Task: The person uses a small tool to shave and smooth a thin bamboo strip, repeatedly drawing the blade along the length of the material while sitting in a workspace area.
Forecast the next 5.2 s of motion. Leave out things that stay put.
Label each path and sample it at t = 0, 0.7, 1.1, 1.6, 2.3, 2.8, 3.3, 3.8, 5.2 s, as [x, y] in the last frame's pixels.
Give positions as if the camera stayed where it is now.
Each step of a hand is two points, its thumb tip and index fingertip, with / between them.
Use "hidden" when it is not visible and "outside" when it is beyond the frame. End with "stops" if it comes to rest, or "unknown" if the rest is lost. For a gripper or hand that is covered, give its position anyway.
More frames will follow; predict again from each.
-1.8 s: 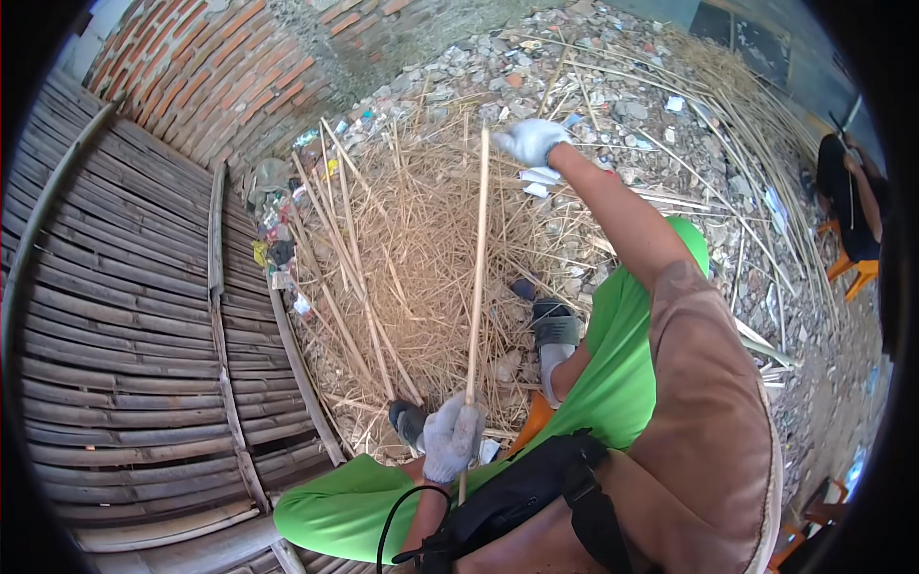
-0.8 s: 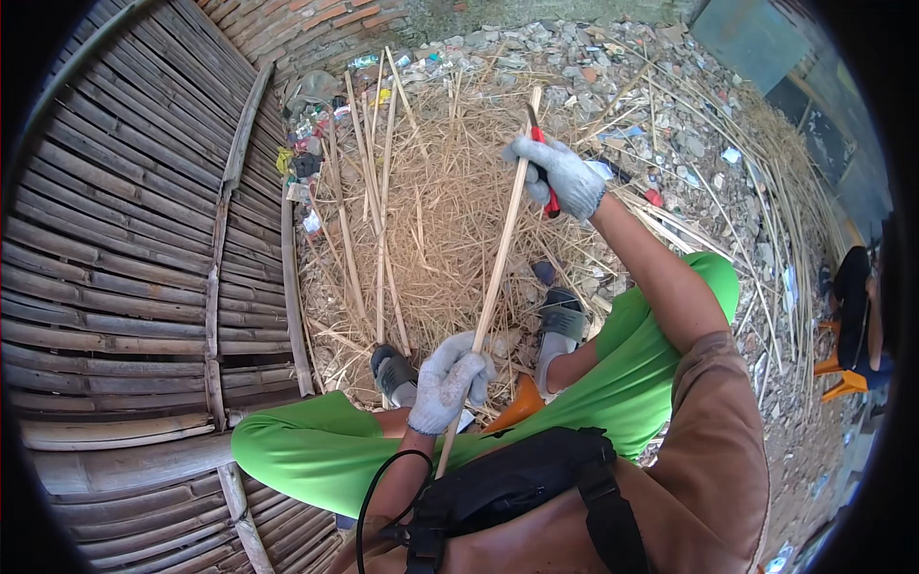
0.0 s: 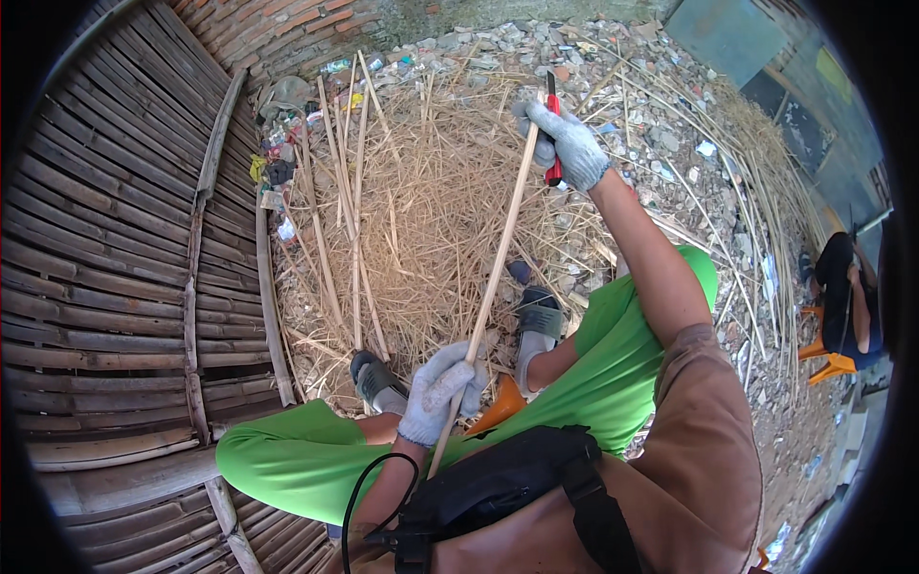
thin bamboo strip: [492, 287] [478, 287] [453, 297] [456, 304] [473, 295] [477, 287] [434, 279] stops
red utility knife: [553, 132] [525, 159] [488, 213] [494, 203] [520, 162] [526, 156] [457, 243] [445, 302] [456, 264]
left hand: [467, 367]/[477, 345] [473, 361]/[467, 343] [446, 347]/[449, 336] [454, 331]/[454, 323] [449, 346]/[470, 338] [455, 346]/[472, 336] [431, 332]/[439, 331] [419, 335]/[431, 335] [422, 336]/[440, 340]
right hand: [532, 107]/[517, 115] [495, 143]/[489, 145] [451, 204]/[471, 220] [453, 190]/[470, 203] [490, 150]/[479, 152] [493, 148]/[491, 155] [441, 251]/[457, 246] [431, 311]/[453, 300] [435, 283]/[467, 279]

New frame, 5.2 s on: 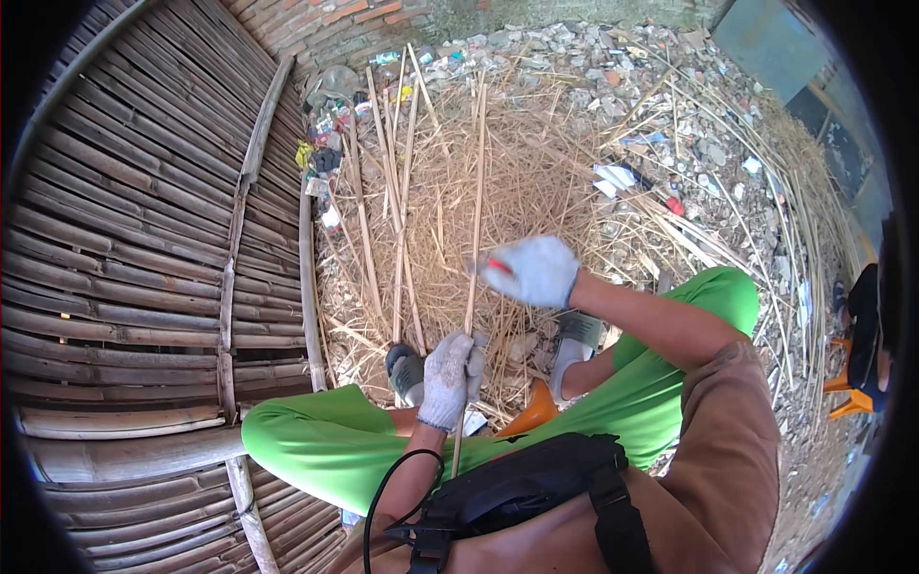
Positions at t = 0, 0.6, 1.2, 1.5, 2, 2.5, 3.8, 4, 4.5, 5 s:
thin bamboo strip: [472, 280] [482, 263] [495, 268] [476, 266] [504, 265] [511, 265] [493, 287] [489, 285] [490, 285] [485, 297]
red utility knife: [503, 267] [514, 247] [538, 201] [494, 289] [557, 164] hidden [531, 237] [523, 240] [521, 253] [503, 270]
left hand: [463, 337]/[481, 341] [465, 343]/[483, 351] [472, 350]/[482, 359] [461, 346]/[472, 351] [474, 364]/[481, 368] [475, 362]/[490, 370] [477, 347]/[490, 343] [471, 345]/[488, 343] [483, 347]/[477, 335] [490, 346]/[473, 333]
right hand: [481, 285]/[512, 283] [497, 257]/[520, 258] [518, 202]/[546, 222] [474, 299]/[513, 301] [543, 165]/[556, 176] [575, 111]/[567, 137] [491, 228]/[518, 248] [487, 228]/[506, 246] [480, 252]/[510, 270] [471, 280]/[495, 290]

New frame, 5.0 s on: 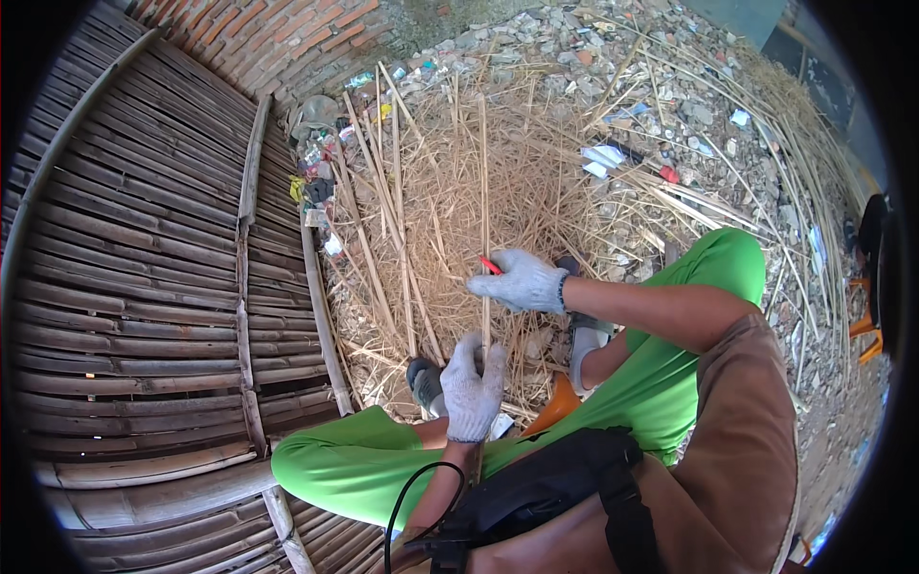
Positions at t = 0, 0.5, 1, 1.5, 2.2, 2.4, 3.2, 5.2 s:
thin bamboo strip: [485, 301] [501, 276] [522, 278] [503, 288] [519, 307] [519, 296] [515, 301] [518, 281]
red utility knife: [498, 271] [528, 185] [554, 119] [514, 172] [539, 141] [536, 137] [514, 181] [529, 199]
left hand: [497, 349]/[479, 338] [487, 357]/[504, 351] [515, 365]/[519, 352] [514, 278]/[517, 278] [517, 390]/[512, 382] [512, 371]/[527, 377] [523, 322]/[514, 326] [510, 346]/[523, 349]
right hand: [468, 286]/[494, 292] [491, 171]/[501, 189] [530, 115]/[534, 130] [485, 178]/[482, 171] [528, 152]/[535, 158] [521, 140]/[529, 145] [504, 186]/[520, 191] [505, 203]/[516, 218]

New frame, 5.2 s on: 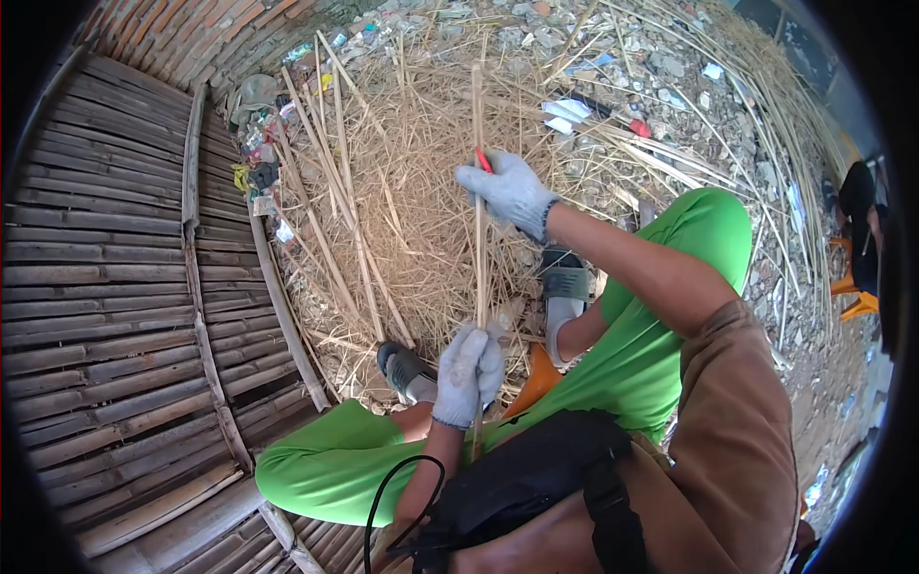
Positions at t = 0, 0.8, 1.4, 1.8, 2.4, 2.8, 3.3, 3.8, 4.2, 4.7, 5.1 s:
thin bamboo strip: [481, 261] [447, 295] [436, 298] [436, 291] [436, 288] [440, 286] [437, 283] [440, 278] [436, 277] [436, 285] [442, 278]
red utility knife: [487, 166] [455, 253] [462, 325] [459, 300] [456, 288] [462, 263] [463, 321] [462, 252] [461, 284] [459, 295] [464, 247]
left hand: [480, 335]/[494, 334] [449, 337]/[463, 328] [443, 340]/[445, 341] [452, 340]/[450, 343] [450, 341]/[453, 346] [446, 345]/[455, 342] [445, 345]/[458, 342] [445, 344]/[462, 343] [443, 346]/[466, 346] [441, 348]/[468, 348] [445, 347]/[474, 349]
right hand: [459, 174]/[473, 189] [439, 267]/[464, 264] [449, 332]/[478, 317] [450, 322]/[476, 304] [442, 298]/[474, 286] [449, 294]/[477, 283] [450, 327]/[480, 311] [444, 283]/[481, 276] [449, 299]/[483, 292] [445, 307]/[482, 295] [449, 269]/[484, 261]

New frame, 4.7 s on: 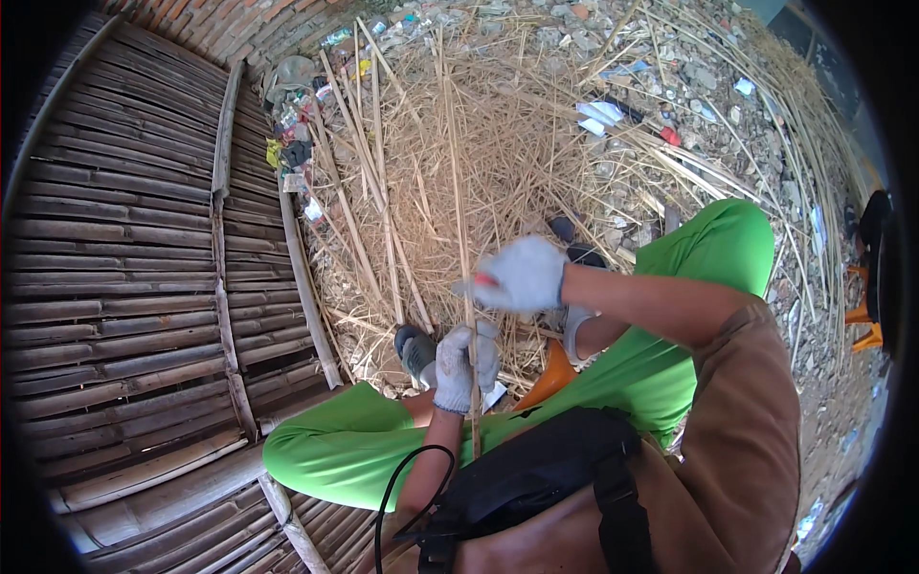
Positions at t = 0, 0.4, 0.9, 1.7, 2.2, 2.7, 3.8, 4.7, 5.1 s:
thin bamboo strip: [465, 268] [472, 262] [476, 255] [484, 258] [476, 253] [482, 261] [508, 251] [491, 281] [477, 286]
red utility knife: [487, 280] [496, 233] [495, 242] [504, 220] [498, 260] [503, 205] [535, 152] [525, 187] [536, 171]
left hand: [464, 330]/[490, 334] [468, 329]/[496, 334] [474, 335]/[498, 340] [479, 337]/[499, 346] [476, 340]/[495, 347] [479, 338]/[497, 347] [493, 346]/[514, 355] [490, 316]/[490, 321] [485, 290]/[485, 281]
right hand: [473, 290]/[509, 283] [479, 253]/[514, 249] [483, 249]/[511, 245] [483, 226]/[519, 230] [480, 258]/[514, 257] [481, 236]/[515, 237] [500, 132]/[512, 156] [489, 165]/[499, 183] [499, 146]/[504, 166]

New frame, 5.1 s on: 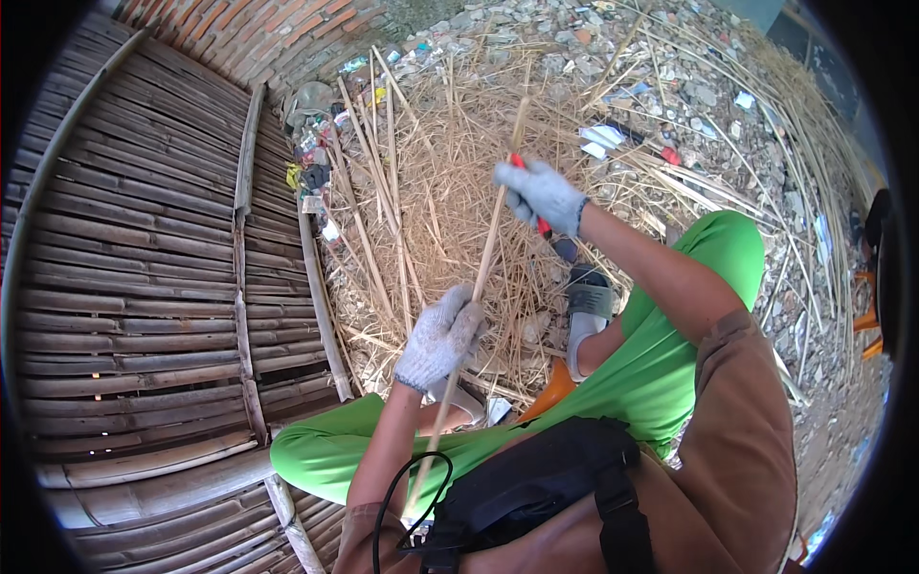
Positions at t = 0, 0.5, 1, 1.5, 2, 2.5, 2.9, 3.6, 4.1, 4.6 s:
thin bamboo strip: [475, 301] [467, 323] [467, 334] [475, 326] [476, 333] [482, 332] [484, 330] [489, 330] stops
red utility knife: [530, 194] [490, 274] [485, 298] [491, 291] [495, 256] [495, 284] [506, 233] [502, 269] [512, 228] [512, 234]
left hand: [482, 305]/[483, 298] [468, 319]/[480, 319] [460, 333]/[473, 330] [465, 336]/[475, 332] [467, 336]/[476, 332] [474, 340]/[483, 338] [478, 341]/[482, 340] [484, 341]/[483, 337] stops
right hand: [495, 171]/[501, 190] [472, 286]/[502, 280] [468, 304]/[504, 296] [473, 296]/[511, 298] [476, 279]/[513, 281] [479, 281]/[516, 286] [486, 247]/[521, 256] [489, 264]/[523, 270] [494, 242]/[526, 251] [495, 244]/[527, 250]

